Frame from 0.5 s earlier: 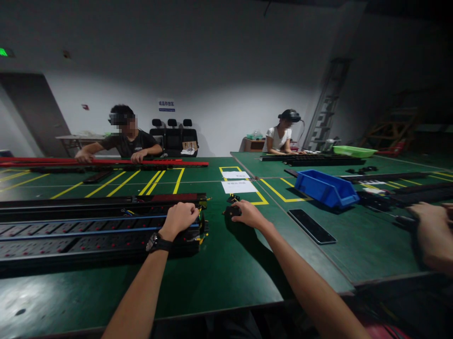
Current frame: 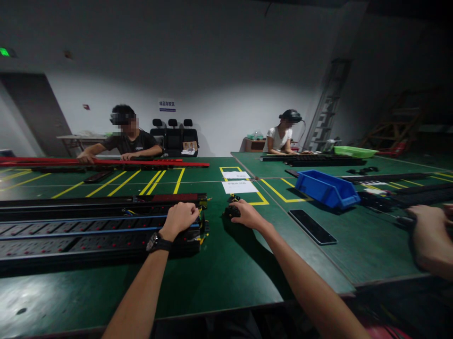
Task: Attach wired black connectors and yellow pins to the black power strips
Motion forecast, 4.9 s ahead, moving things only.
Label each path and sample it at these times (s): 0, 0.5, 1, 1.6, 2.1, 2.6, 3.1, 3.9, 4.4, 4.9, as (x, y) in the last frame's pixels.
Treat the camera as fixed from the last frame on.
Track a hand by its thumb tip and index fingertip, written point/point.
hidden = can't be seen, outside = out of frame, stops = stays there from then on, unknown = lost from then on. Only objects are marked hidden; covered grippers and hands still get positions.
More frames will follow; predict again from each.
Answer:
right hand: (233, 220)/(229, 206) (232, 219)/(227, 207) (233, 221)/(225, 215) (230, 224)/(226, 218) (227, 218)/(225, 217) (229, 218)/(225, 219) (229, 216)/(231, 217) (231, 216)/(230, 217) (231, 218)/(233, 219) (234, 215)/(230, 216)

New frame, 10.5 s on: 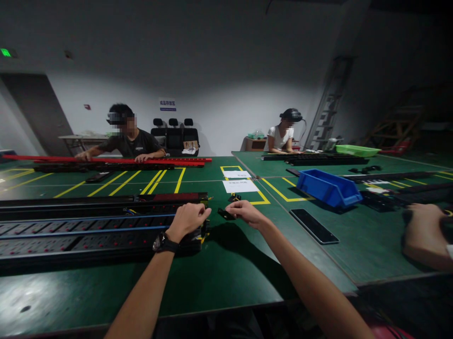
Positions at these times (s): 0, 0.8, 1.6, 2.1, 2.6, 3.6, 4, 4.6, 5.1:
black wired connector block: (226, 214) (221, 213) (219, 223) (218, 223) (219, 223) (214, 230) stops
left hand: (209, 209)/(202, 216) (220, 217)/(213, 216) (216, 223)/(213, 224) (215, 223)/(213, 224) (215, 222)/(213, 222) (198, 205)/(197, 206) stops
right hand: (226, 212)/(226, 212) (222, 209)/(221, 208) (221, 220)/(220, 219) (223, 223)/(220, 221) (218, 217)/(220, 220) stops

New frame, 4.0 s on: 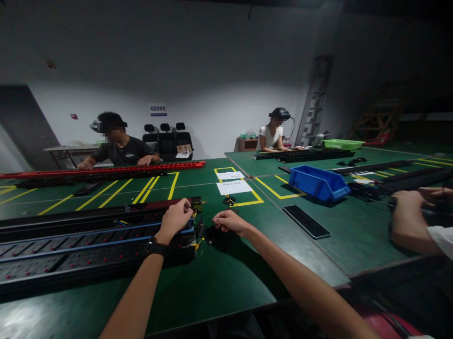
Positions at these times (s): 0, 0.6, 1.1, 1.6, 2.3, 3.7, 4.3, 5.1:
black wired connector block: (211, 234) (211, 234) (211, 234) (211, 234) (211, 234) (211, 234) (214, 231) (233, 230)
right hand: (212, 221)/(213, 224) (213, 222)/(213, 224) (212, 222)/(213, 224) (212, 223)/(214, 225) (203, 213)/(196, 212) (206, 210)/(205, 214) (220, 231)/(216, 224) (232, 207)/(236, 211)

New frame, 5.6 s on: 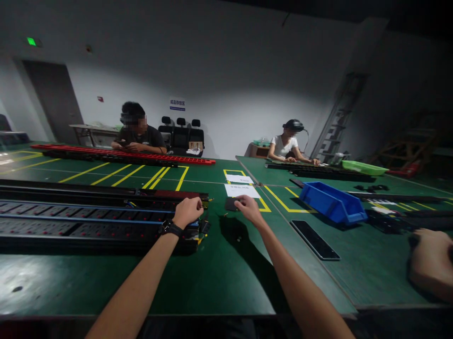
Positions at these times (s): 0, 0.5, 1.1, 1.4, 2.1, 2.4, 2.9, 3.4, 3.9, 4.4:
black wired connector block: (231, 203) (207, 208) (205, 212) (205, 211) (202, 215) stops
left hand: (202, 209)/(201, 208) (201, 209)/(201, 208) (197, 206)/(201, 207) (196, 207)/(201, 206) (192, 209)/(194, 209) (192, 245)/(198, 242) (195, 263)/(200, 260) (193, 265)/(198, 262) (202, 274)/(204, 275) (216, 270)/(212, 274)
right hand: (234, 203)/(233, 202) (210, 209)/(209, 207) (208, 205)/(202, 206) (209, 205)/(204, 206) (211, 213)/(208, 214) (234, 211)/(232, 211) (228, 215)/(223, 208) (228, 220)/(223, 220) (221, 219)/(216, 215) (220, 218)/(214, 215)

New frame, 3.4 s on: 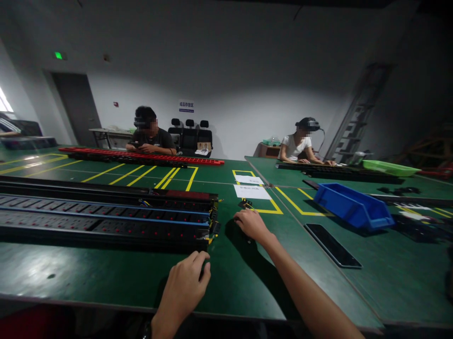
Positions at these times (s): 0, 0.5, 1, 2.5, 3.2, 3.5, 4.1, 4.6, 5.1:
left hand: (205, 264)/(210, 262) (213, 273)/(216, 275) (227, 271)/(224, 274) unknown
right hand: (238, 221)/(234, 220) (232, 220)/(226, 216) (231, 218)/(225, 215) (174, 278)/(171, 260) unknown

